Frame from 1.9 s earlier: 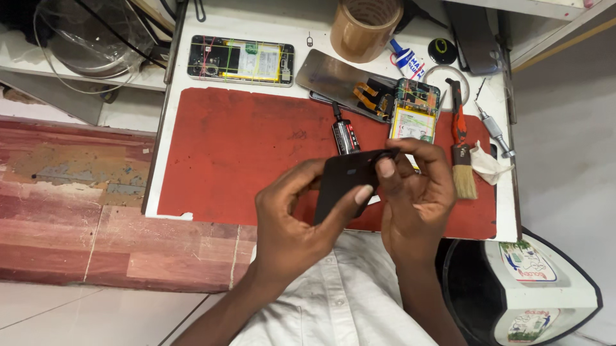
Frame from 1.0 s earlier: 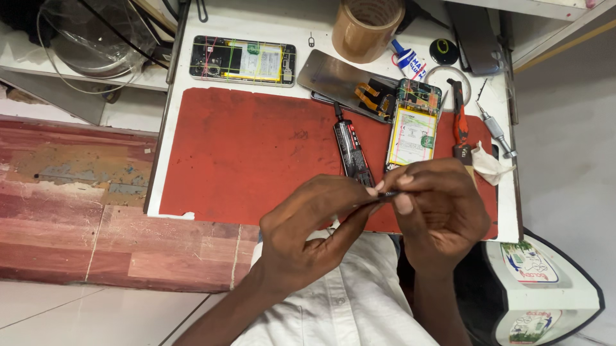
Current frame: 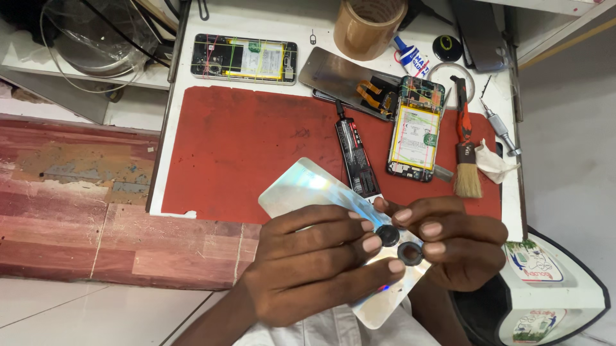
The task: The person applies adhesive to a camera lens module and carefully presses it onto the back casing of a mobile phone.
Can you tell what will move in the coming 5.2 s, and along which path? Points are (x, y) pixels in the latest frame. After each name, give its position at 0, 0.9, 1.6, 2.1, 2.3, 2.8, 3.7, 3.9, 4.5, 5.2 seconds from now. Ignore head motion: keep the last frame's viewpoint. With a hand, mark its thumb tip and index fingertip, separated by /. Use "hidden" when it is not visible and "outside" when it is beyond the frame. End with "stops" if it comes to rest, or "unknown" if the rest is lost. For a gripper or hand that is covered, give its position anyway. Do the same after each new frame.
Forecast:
phone back cover, iridescent outside and black inside: (342, 235) (338, 220) (337, 214) (332, 219) (333, 219) (325, 215) (294, 191) (312, 210) (302, 204) (328, 204)
left hand: (397, 266)/(404, 262) (390, 262)/(398, 247) (380, 244)/(378, 233) (370, 240)/(374, 227) (369, 241)/(375, 228) (355, 245)/(367, 230) (346, 234)/(351, 241) (341, 229)/(347, 240) (351, 238)/(351, 249) (338, 179)/(330, 155)
right hand: (388, 257)/(431, 238) (405, 240)/(423, 236) (396, 233)/(428, 250) (399, 243)/(416, 244) (392, 247)/(408, 252) (398, 266)/(415, 256) (394, 223)/(410, 210) (385, 202)/(402, 189) (371, 203)/(385, 187) (364, 194)/(365, 172)

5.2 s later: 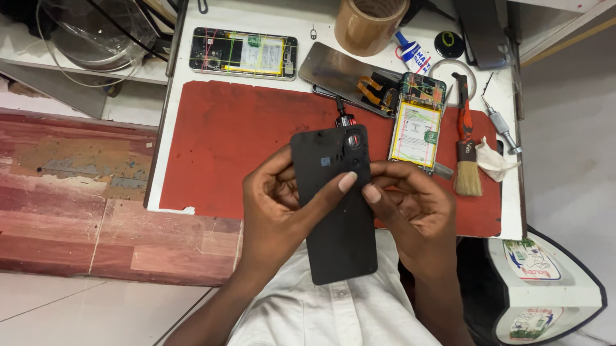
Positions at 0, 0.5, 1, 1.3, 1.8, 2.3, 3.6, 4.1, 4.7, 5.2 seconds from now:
phone back cover, iridescent outside and black inside: (334, 204) (284, 184) (281, 185) (279, 180) (276, 178) (297, 180) (299, 165) stops
tiny round silvery lens piece: hidden hidden hidden hidden hidden (357, 135) (354, 175) (355, 186) (361, 193) (365, 186)
left hand: (345, 179)/(337, 154) (280, 152)/(248, 108) (277, 153)/(261, 116) (275, 152)/(256, 111) (276, 153)/(255, 107) (307, 164)/(281, 110) (337, 175)/(338, 162) (334, 182)/(338, 176) (344, 190)/(344, 184) (353, 190)/(346, 177)
right hand: (369, 193)/(370, 172) (342, 164)/(345, 143) (262, 66)/(264, 56) (250, 60)/(248, 55) (257, 65)/(262, 59) (363, 142)/(349, 139) (366, 178)/(351, 172) (359, 184)/(362, 175) (366, 188)/(374, 187) (369, 181)/(365, 176)

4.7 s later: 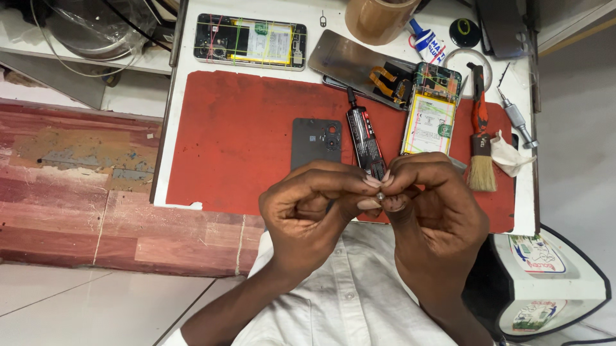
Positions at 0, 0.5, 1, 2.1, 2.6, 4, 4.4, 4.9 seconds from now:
phone back cover, iridescent outside and black inside: (316, 165) (316, 165) (316, 165) (316, 165) (318, 174) (346, 184) (352, 177) (363, 180)
tiny round silvery lens piece: (380, 196) (385, 189) (378, 179) (393, 171) (372, 161) (370, 155) hidden hidden
left hand: (361, 192)/(363, 186) (372, 193)/(366, 180) (363, 180)/(359, 169) (314, 142)/(310, 128) (325, 151)/(305, 110) (359, 186)/(360, 135) (363, 185)/(361, 134) (366, 191)/(377, 147)
right hand: (386, 191)/(394, 190) (390, 184)/(384, 177) (384, 181)/(386, 167) (402, 173)/(388, 174) (377, 165)/(373, 160) (373, 161)/(382, 153) (373, 170)/(380, 158) (386, 171)/(391, 165)

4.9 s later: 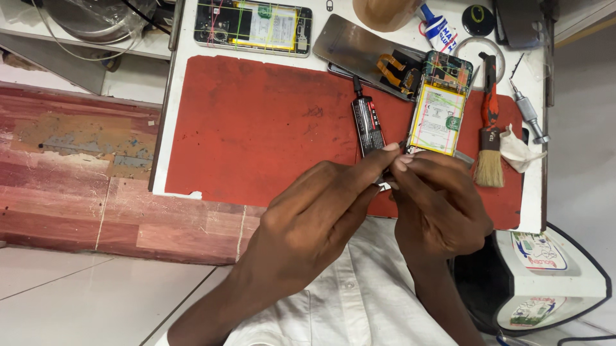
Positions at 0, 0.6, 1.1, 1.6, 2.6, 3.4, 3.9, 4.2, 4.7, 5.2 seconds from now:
phone back cover, iridescent outside and black inside: (371, 185) (379, 191) (372, 195) (372, 193) (372, 180) (383, 192) (382, 199) (378, 209) (362, 216) (354, 227)
left hand: (373, 193)/(387, 148) (395, 222)/(399, 195) (399, 234)/(415, 216) (378, 206)/(381, 165) (367, 193)/(371, 154) (377, 215)/(391, 183) (377, 202)/(378, 181) (385, 211)/(378, 200) (389, 231)/(379, 217) (368, 245)/(401, 271)
right hand: (393, 170)/(399, 165) (400, 202)/(413, 189) (402, 224)/(423, 210) (395, 171)/(413, 172) (398, 163)/(410, 163) (412, 176)/(428, 162) (408, 182)/(429, 169) (410, 195)/(424, 190) (401, 207)/(430, 191) (409, 263)/(448, 231)

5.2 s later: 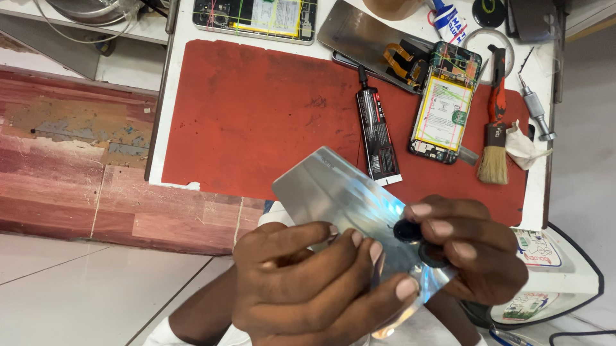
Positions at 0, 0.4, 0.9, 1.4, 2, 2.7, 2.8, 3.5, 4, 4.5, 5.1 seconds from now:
phone back cover, iridescent outside and black inside: (361, 231) (365, 223) (373, 215) (366, 227) (363, 220) (351, 215) (353, 215) (352, 211) (352, 209) stops
tiny round silvery lens piece: hidden hidden hidden hidden hidden (383, 165) (381, 162) (375, 160) (374, 158) (372, 157) (367, 150)
left hand: (376, 252)/(413, 282) (377, 264)/(398, 300) (424, 297)/(424, 283) (425, 269)/(433, 274) (419, 304)/(410, 302) (370, 181)/(364, 150) (368, 177)/(363, 151) (367, 166)/(363, 142) (367, 165)/(362, 147) (364, 162)/(362, 143) (352, 153)/(358, 137)
right hand: (415, 268)/(459, 236) (457, 308)/(481, 273) (461, 299)/(490, 287) (485, 298)/(488, 287) (480, 300)/(500, 288) (397, 175)/(411, 147) (394, 171)/(409, 144) (390, 170)/(403, 143) (387, 167)/(400, 140) (409, 160)/(412, 131) (389, 170)/(394, 146)

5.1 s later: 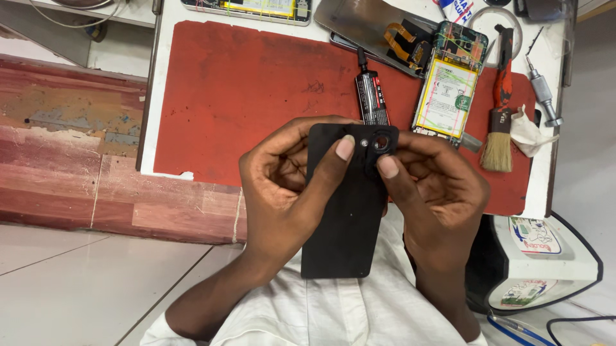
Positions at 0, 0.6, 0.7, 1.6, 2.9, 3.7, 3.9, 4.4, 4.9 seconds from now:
phone back cover, iridescent outside and black inside: (345, 201) (344, 196) (344, 193) (346, 186) (329, 184) (304, 185) (266, 173) (227, 146) (244, 146)
left hand: (347, 146)/(354, 129) (348, 142)/(349, 124) (343, 134)/(350, 119) (351, 138)/(348, 123) (347, 137)/(330, 125) (280, 110)/(269, 103) (223, 96)/(211, 81) (204, 56)/(182, 34) (145, 61)/(166, 42)
right hand: (387, 162)/(393, 138) (383, 158)/(393, 132) (383, 153)/(391, 128) (381, 150)/(388, 126) (357, 168)/(369, 126) (386, 150)/(374, 154) (380, 129)/(377, 123) (257, 45)/outside (267, 40)/outside

